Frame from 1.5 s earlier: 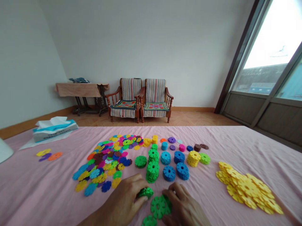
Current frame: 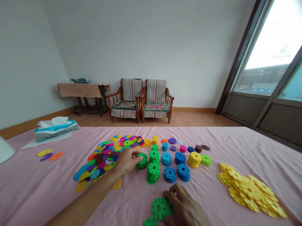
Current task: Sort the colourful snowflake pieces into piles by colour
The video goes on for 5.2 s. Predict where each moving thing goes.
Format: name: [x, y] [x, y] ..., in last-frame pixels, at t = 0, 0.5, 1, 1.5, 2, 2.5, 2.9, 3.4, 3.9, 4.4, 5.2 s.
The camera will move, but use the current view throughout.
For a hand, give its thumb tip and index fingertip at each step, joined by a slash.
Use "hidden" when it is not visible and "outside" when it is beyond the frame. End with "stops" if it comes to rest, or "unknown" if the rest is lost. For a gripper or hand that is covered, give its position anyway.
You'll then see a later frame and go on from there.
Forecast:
pair of green snowflake pieces: [160, 208] [160, 208] [160, 208] [160, 208] [160, 208] [164, 207] [160, 209] [160, 211] [160, 213] [157, 171] [141, 159]
left hand: [143, 158]/[143, 156] [141, 166]/[146, 152] [138, 168]/[151, 164] [138, 171]/[153, 156] [138, 167]/[146, 156] [138, 222]/[144, 213] [137, 203]/[140, 203] [137, 202]/[142, 203] [136, 172]/[135, 176] [129, 163]/[129, 164] [131, 171]/[138, 161]
right hand: [169, 222]/[161, 199] [168, 222]/[161, 199] [169, 222]/[161, 198] [170, 222]/[161, 199] [170, 223]/[161, 197] [174, 216]/[171, 204] [168, 209]/[161, 193] [169, 224]/[161, 202] outside/[158, 202] [162, 173]/[157, 171] [138, 156]/[138, 152]

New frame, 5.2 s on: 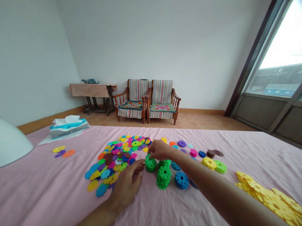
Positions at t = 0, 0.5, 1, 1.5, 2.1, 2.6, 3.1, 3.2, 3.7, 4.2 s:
single green snowflake piece: hidden hidden hidden [160, 187] [151, 159] [151, 162] [151, 162] [151, 162] [151, 162] hidden
few green snowflake pieces: [165, 158] [165, 158] [165, 158] [165, 158] [165, 158] [165, 158] [165, 158] [164, 157] [161, 148] [150, 160]
left hand: [141, 173]/[147, 163] [141, 172]/[146, 164] [142, 172]/[146, 165] [142, 173]/[148, 166] [131, 162]/[132, 156] [132, 162]/[132, 157] [133, 163]/[134, 159] stops
right hand: [147, 157]/[147, 153] [162, 192]/[158, 190] outside [167, 187]/[163, 187] [147, 154]/[147, 151] [152, 149]/[153, 148] [171, 166]/[159, 153] [169, 166]/[159, 154] [164, 156]/[157, 148] [153, 165]/[148, 157]

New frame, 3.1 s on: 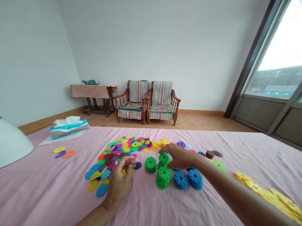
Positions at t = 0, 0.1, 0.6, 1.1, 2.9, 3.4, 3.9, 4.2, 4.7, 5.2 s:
few green snowflake pieces: [164, 158] [164, 158] [160, 149] [150, 160] stops
small purple snowflake piece: hidden hidden hidden hidden hidden hidden [138, 172] [139, 172] [140, 175] [150, 190]
yellow snowflake piece: hidden hidden hidden hidden [126, 185] [126, 194] [124, 213] [124, 213] [124, 213] hidden
left hand: [133, 163]/[134, 160] [133, 164]/[134, 160] [133, 164]/[134, 160] [134, 164]/[136, 161] [131, 159]/[132, 155] [131, 176]/[135, 162] [133, 186]/[139, 179] [128, 175]/[131, 175] [138, 177]/[145, 175] [148, 186]/[151, 190]
right hand: [170, 167]/[159, 154] [168, 166]/[159, 155] [164, 156]/[157, 149] [152, 165]/[148, 158] unknown

